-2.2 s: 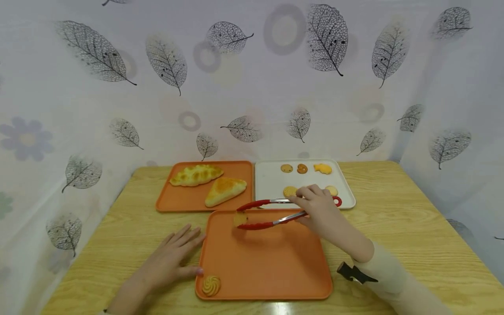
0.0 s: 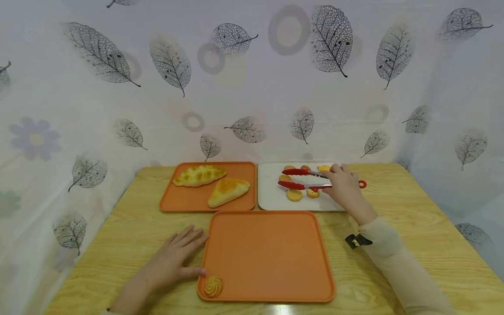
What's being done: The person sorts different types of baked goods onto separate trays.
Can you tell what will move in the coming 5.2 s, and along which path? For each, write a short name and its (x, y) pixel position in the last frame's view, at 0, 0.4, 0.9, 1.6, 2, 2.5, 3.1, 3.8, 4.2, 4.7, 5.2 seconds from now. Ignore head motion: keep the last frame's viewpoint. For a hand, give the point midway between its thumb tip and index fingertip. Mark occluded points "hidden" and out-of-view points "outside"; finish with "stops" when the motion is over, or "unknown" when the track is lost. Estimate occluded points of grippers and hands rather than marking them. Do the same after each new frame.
red and steel tongs: (318, 179) (319, 178) (315, 178) (306, 172) (306, 173) (304, 172) (304, 170) (310, 169) (304, 170) (301, 168) (306, 176)
flat round cookie: (284, 179) (285, 179) (283, 180) (273, 173) (274, 176) (274, 173) (269, 172) (271, 172) (271, 171) (271, 166) (272, 166)
right hand: (322, 182) (321, 183) (318, 182) (309, 175) (308, 176) (306, 175) (306, 172) (312, 170) (307, 173) (305, 171) (309, 178)

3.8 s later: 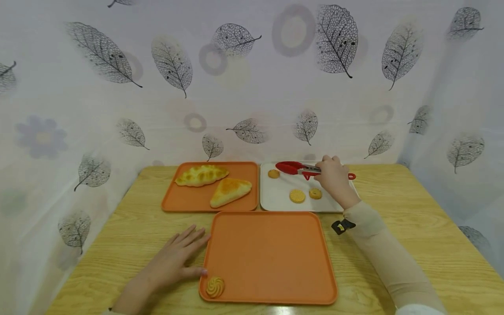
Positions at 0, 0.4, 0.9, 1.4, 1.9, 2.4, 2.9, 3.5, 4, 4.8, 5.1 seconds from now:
red and steel tongs: (313, 171) (307, 173) (304, 170) (308, 179) (297, 206) (277, 235) (261, 253) (256, 258) (274, 249) (295, 219) (301, 205)
swirled butter cookie: (215, 287) (215, 287) (215, 287) (215, 287) (215, 287) (215, 287) (215, 287) (214, 283) (230, 270) (248, 228) (253, 211)
right hand: (315, 173) (310, 176) (307, 174) (311, 182) (304, 208) (286, 233) (271, 248) (266, 251) (282, 246) (303, 220) (307, 206)

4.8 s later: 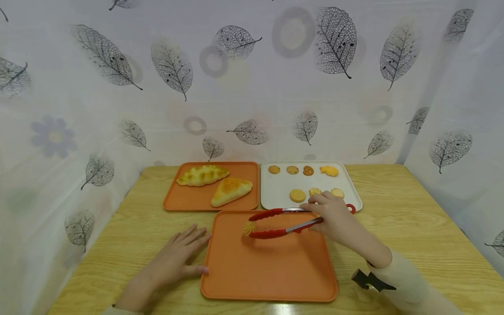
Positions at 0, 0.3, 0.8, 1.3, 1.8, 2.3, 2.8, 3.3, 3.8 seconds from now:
red and steel tongs: (296, 219) (302, 204) (309, 190) (315, 191) (315, 191) (336, 193) (369, 206) (399, 219) hidden
swirled butter cookie: (250, 228) (255, 211) (265, 192) (274, 193) stops
right hand: (304, 219) (308, 206) (315, 192) (319, 193) (319, 192) (341, 196) (374, 209) (405, 224) unknown

